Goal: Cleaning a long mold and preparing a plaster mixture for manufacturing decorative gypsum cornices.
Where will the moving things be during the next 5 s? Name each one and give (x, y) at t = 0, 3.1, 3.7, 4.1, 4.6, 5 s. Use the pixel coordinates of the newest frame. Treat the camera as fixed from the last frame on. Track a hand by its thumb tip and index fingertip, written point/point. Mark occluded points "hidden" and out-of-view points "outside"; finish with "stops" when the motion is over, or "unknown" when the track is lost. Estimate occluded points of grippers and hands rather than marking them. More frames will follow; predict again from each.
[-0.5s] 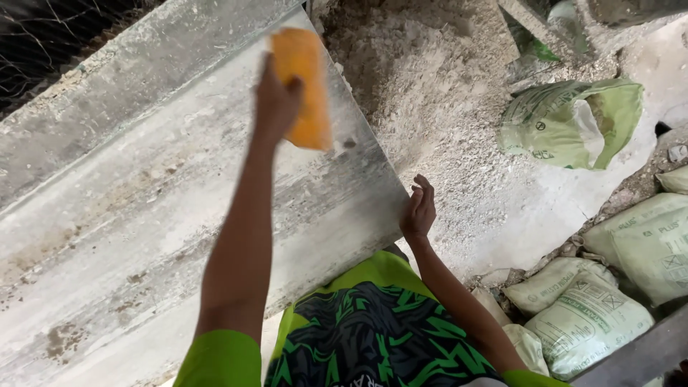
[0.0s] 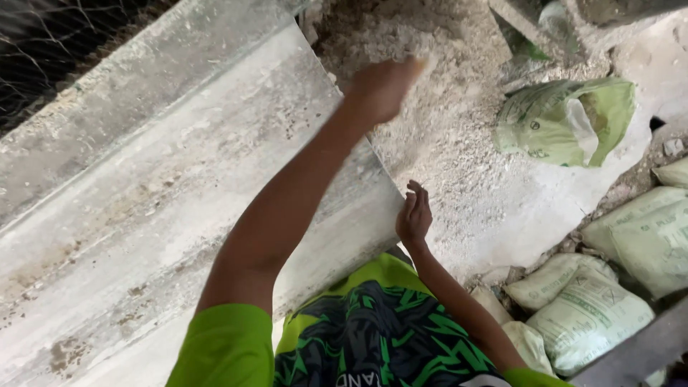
orange plastic scraper: (417, 67) outside outside outside outside outside
left hand: (398, 92)/(403, 76) outside outside outside outside outside
right hand: (412, 194)/(410, 182) outside outside outside outside outside

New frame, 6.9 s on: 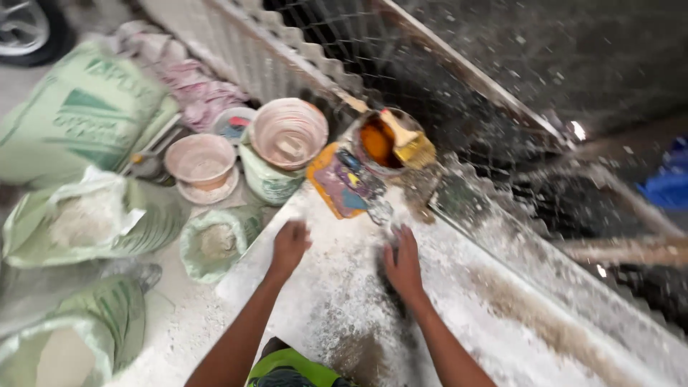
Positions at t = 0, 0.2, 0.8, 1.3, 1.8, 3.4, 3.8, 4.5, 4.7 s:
long green cornice mold: (559, 274) (559, 274) (559, 274) (580, 292) (585, 307) outside outside outside outside
left hand: (306, 229)/(307, 230) (322, 300)/(323, 308) (439, 206)/(430, 199) (431, 187)/(427, 182) (466, 229)/(478, 198) unknown
right hand: (387, 250)/(395, 233) (436, 326)/(450, 315) (465, 356)/(478, 344) (461, 362)/(474, 349) (459, 362)/(471, 349) outside outside outside outside

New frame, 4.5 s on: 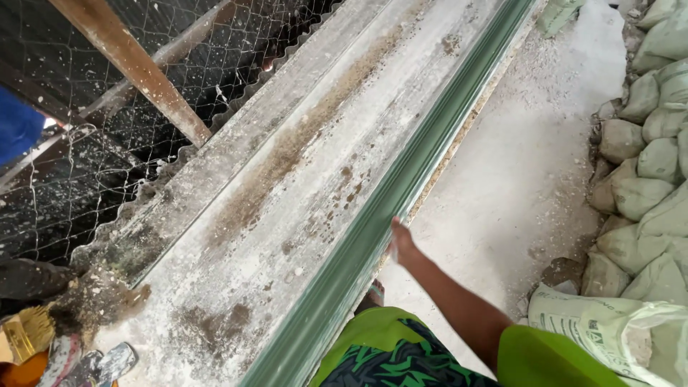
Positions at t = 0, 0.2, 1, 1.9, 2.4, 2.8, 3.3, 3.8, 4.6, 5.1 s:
long green cornice mold: (400, 191) (400, 190) (387, 202) (397, 197) (390, 212) (396, 208) stops
long olive cornice mold: (253, 145) (253, 145) (253, 145) (253, 145) (253, 145) (253, 145) (253, 145) (275, 91) (353, 123) (360, 127)
right hand: (395, 217)/(381, 221) (415, 184)/(406, 186) (410, 190)/(426, 179) (412, 191)/(426, 178) (390, 183)/(390, 165) (326, 170)/(322, 164) (301, 180)/(300, 175) (301, 181)/(300, 175) (358, 117)/(360, 126) (341, 181)/(345, 187)

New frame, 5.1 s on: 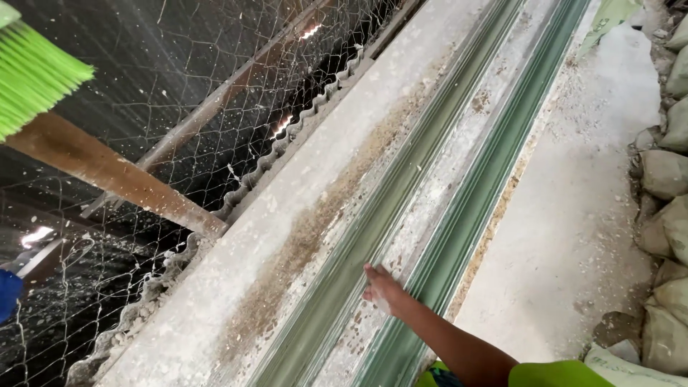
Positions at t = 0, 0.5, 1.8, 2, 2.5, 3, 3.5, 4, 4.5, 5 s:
long olive cornice mold: (385, 199) (374, 205) (357, 222) (345, 235) (324, 260) (326, 270) (329, 260) (311, 286) stops
right hand: (366, 262)/(370, 263) (380, 214)/(373, 221) (391, 203)/(394, 215) (393, 201)/(395, 213) (394, 196)/(396, 208) (403, 195)/(401, 204) (393, 205)/(395, 216) (325, 341)/(326, 344) outside outside

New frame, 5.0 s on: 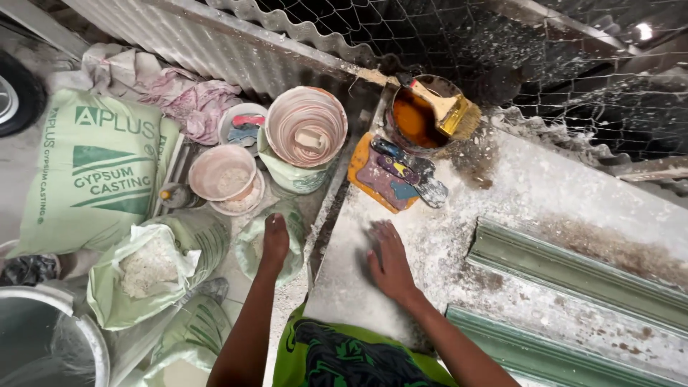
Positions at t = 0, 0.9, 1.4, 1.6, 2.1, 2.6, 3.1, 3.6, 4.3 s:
plaster-coated orange basin: (305, 127) (309, 118) (282, 172) (352, 232) (389, 284) stops
white plastic scoop cup: (310, 139) (310, 139) (310, 139) (334, 199) (363, 234) (370, 248) (371, 244) (380, 251) (381, 249)
left hand: (280, 215)/(280, 212) (297, 150)/(291, 153) (258, 228)/(255, 228) (301, 280)/(298, 285) (338, 314)/(304, 291) (388, 289)/(370, 257) (379, 272)/(365, 247) (394, 278)/(374, 242) (396, 288)/(379, 244)
right hand: (370, 249)/(369, 229) (333, 237)/(328, 223) (353, 217)/(348, 195) (340, 248)/(346, 212) (374, 304)/(383, 248) (403, 276)/(393, 257) (411, 263)/(404, 251) (419, 275)/(390, 258) (419, 275)/(405, 253)

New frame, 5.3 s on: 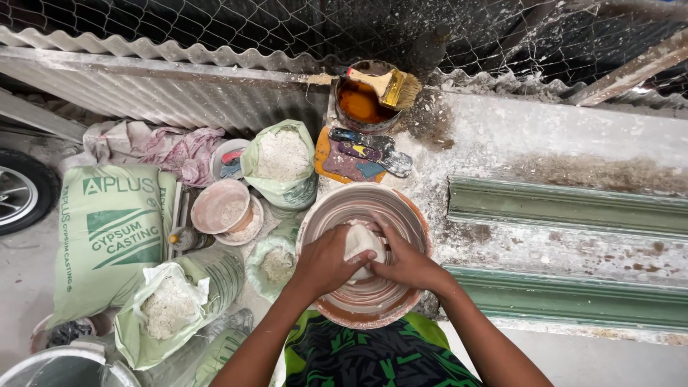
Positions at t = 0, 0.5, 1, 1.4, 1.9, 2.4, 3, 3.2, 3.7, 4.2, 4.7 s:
white plastic scoop cup: (363, 248) (353, 252) (355, 245) (354, 220) (355, 219) (354, 221) (352, 218) (352, 218) (355, 223) (352, 224) (348, 223)
putty knife with purple-yellow handle: (375, 156) (375, 156) (378, 155) (303, 161) (289, 256) (313, 263) (322, 267) (265, 265) (303, 262) (323, 264) (287, 250)
left hand: (371, 254)/(348, 225) (349, 158)/(352, 143) (347, 160)/(351, 150) (304, 208)/(290, 185) (326, 298)/(300, 275) (315, 299)/(288, 273) (328, 304)/(303, 272) (312, 303)/(279, 271) (312, 299)/(280, 270) (324, 300)/(288, 272) (320, 298)/(281, 270)
right hand: (370, 268)/(369, 212) (364, 267)/(355, 232) (358, 259)/(363, 228) (361, 244)/(376, 211) (364, 246)/(374, 208) (357, 248)/(364, 209) (354, 247)/(367, 216) stops

